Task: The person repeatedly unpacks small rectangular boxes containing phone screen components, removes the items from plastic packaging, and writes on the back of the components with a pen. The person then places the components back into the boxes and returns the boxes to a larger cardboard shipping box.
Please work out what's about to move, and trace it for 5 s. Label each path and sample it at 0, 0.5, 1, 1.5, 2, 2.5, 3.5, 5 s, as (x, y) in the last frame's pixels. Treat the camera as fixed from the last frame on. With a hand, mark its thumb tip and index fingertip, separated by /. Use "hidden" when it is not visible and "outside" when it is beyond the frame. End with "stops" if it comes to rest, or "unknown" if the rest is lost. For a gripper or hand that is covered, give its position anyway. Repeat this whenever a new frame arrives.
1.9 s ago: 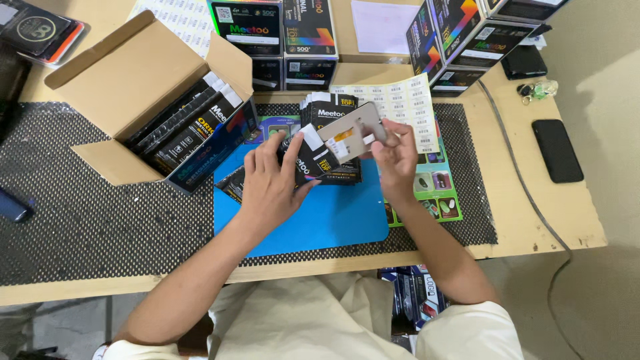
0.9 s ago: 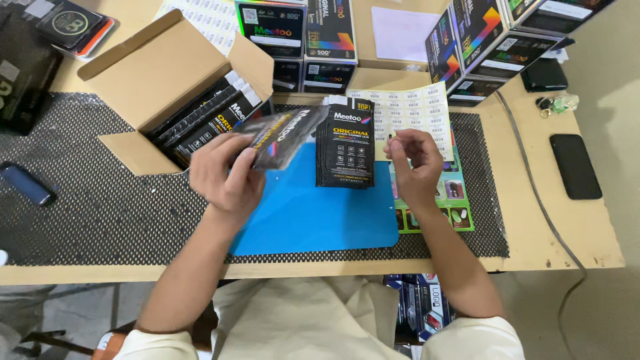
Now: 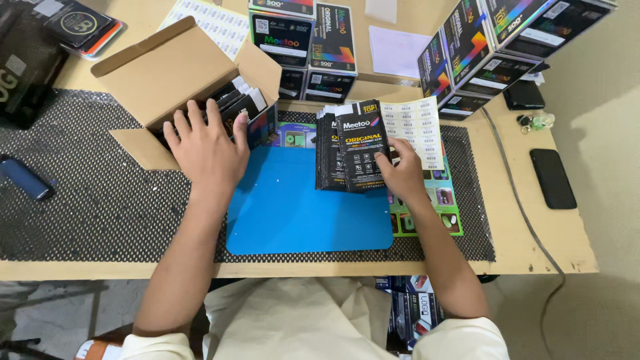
black Meetoo screen pouch: (222, 112) (221, 103) (225, 107) (226, 129) stops
black Meetoo screen pouch: (362, 145) (363, 145) (364, 147) (383, 133) (354, 167) (339, 177) (309, 163) (309, 163)
phone screen with silver back and flex cable: hidden hidden hidden hidden hidden hidden (362, 178) (335, 155)
left hand: (244, 114)/(211, 104) (250, 112)/(217, 112) (249, 116)/(212, 118) (314, 161)/(287, 120) (347, 200)/(319, 137) (333, 197)/(349, 163) (342, 194)/(355, 174) (346, 200)/(341, 182)
right hand: (376, 156)/(379, 140) (372, 158)/(374, 143) (368, 162)/(369, 148) (373, 163)/(382, 148) (347, 210)/(351, 172) (356, 185)/(358, 191) (397, 148)/(381, 172) (359, 193)/(355, 187)

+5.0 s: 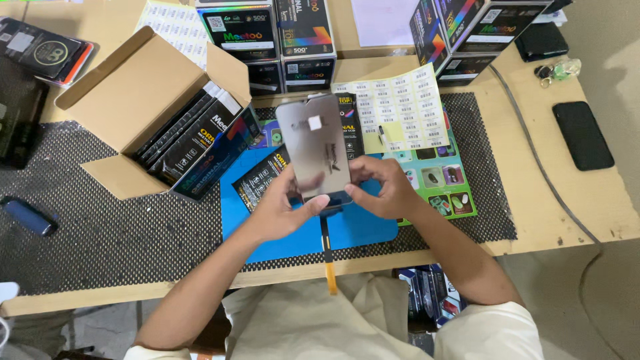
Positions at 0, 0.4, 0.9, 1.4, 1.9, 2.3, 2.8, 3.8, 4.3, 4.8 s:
phone screen with silver back and flex cable: (314, 150) (348, 116) (342, 121) (332, 127) (332, 130) (339, 130) (337, 132) (384, 94) (377, 95) (335, 121)
left hand: (330, 199)/(322, 180) (328, 193)/(336, 181) (312, 191)/(330, 206) (328, 199)/(334, 200) (327, 202)/(336, 195) (330, 210)/(338, 201) (330, 210)/(334, 203) (329, 201)/(339, 180) (335, 222)/(344, 213) (325, 211)/(328, 199)
right hand: (349, 186)/(344, 180) (359, 167)/(355, 156) (356, 171)/(350, 160) (349, 177)/(342, 162) (349, 176)/(342, 160) (353, 181)/(348, 164) (351, 185)/(349, 169) (393, 131)/(387, 117) (390, 129)/(386, 117) (356, 159)/(351, 146)

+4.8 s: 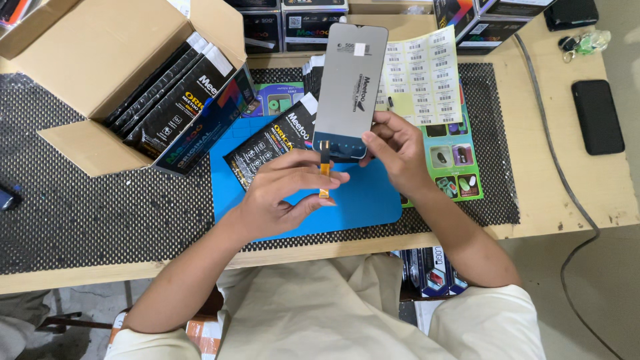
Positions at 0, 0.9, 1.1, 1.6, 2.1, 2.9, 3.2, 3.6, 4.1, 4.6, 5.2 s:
phone screen with silver back and flex cable: (349, 92) (320, 147) (320, 154) (299, 151) (315, 107) (340, 114) (298, 61) (298, 55) (328, 81) (312, 70) (309, 70)
clear printed protective film: hidden hidden hidden hidden (315, 107) (340, 115) (314, 128) (340, 136) (334, 157) (326, 151) (323, 154)
left hand: (335, 198)/(340, 185) (328, 192)/(329, 185) (325, 195)/(320, 182) (272, 191)/(268, 162) (253, 126)/(265, 121) (318, 159)/(319, 150) (289, 131)/(282, 120) (286, 144)/(265, 106) (301, 163)/(274, 103) (291, 152)/(266, 101) (297, 160)/(271, 114)
right hand: (367, 137)/(361, 121) (345, 173)/(332, 169) (348, 173)/(332, 174) (318, 172)/(332, 118) (362, 122)/(370, 112) (361, 126)/(360, 126) (353, 152)/(355, 148) (405, 125)/(408, 121) (403, 132)/(403, 127) (403, 132)/(402, 131) (398, 135)/(397, 134)

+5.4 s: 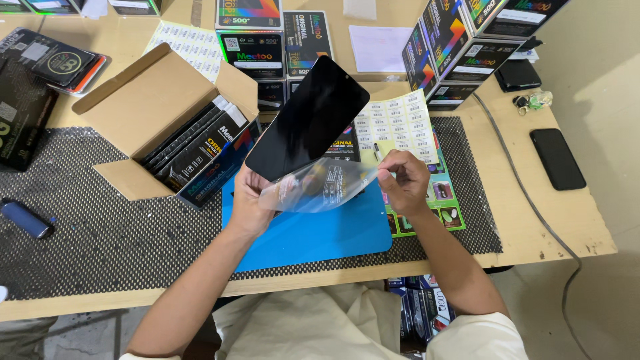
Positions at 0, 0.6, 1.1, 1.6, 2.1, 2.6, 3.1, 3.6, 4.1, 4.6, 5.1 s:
phone screen with silver back and flex cable: (307, 119) (340, 184) (345, 188) (337, 169) (323, 152) (328, 155) (334, 161) (340, 169) (354, 195) (320, 159) (322, 162)
clear printed protective film: (320, 186) (353, 177) (348, 174) (348, 171) (323, 152) (328, 155) (334, 161) (340, 169) hidden hidden hidden
black pen: (392, 191) (392, 191) (392, 191) (392, 191) (392, 191) (392, 191) (392, 191) (392, 191) (392, 191) (392, 191) (429, 172)
left hand: (294, 183)/(277, 148) (320, 203)/(330, 191) (304, 176)/(321, 182) (294, 175)/(309, 184) (282, 165)/(305, 161) (298, 176)/(308, 159) (299, 180)/(309, 160) (289, 180)/(305, 172) (331, 210)/(346, 202) (311, 183)/(314, 166) (311, 186)/(315, 169)
right hand: (381, 170)/(381, 169) (399, 150)/(401, 161) (400, 147)/(399, 157) (403, 153)/(404, 161) (398, 140)/(394, 147) (325, 214)/(309, 194) (368, 157)/(359, 136) (379, 153)/(373, 136) (379, 163)/(381, 172) (379, 159)/(380, 140) (370, 155)/(376, 148)

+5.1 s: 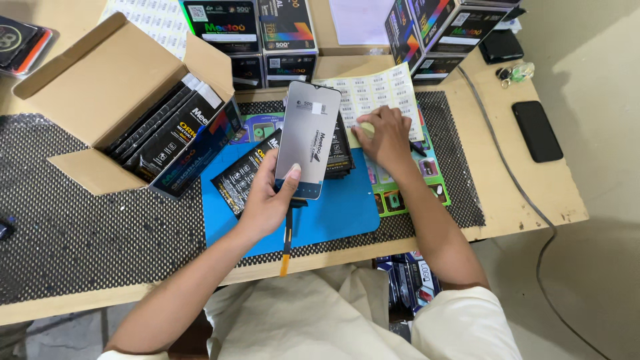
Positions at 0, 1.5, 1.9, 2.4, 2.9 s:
phone screen with silver back and flex cable: (307, 141) (324, 154) (324, 154) (297, 170) (282, 163)
black pen: (416, 148) (402, 146) (402, 146) (402, 146) hidden
small white label sticker: hidden (323, 163) (320, 161) (303, 171) (290, 163)
left hand: (296, 167)/(300, 150) (313, 187)/(316, 168) (313, 186)/(315, 173) (295, 161)/(307, 162) (277, 156)/(290, 143)
right hand: (356, 132)/(361, 124) (326, 166)/(339, 165) (325, 157)/(337, 142) (348, 135)/(337, 130) (382, 134)/(383, 114)

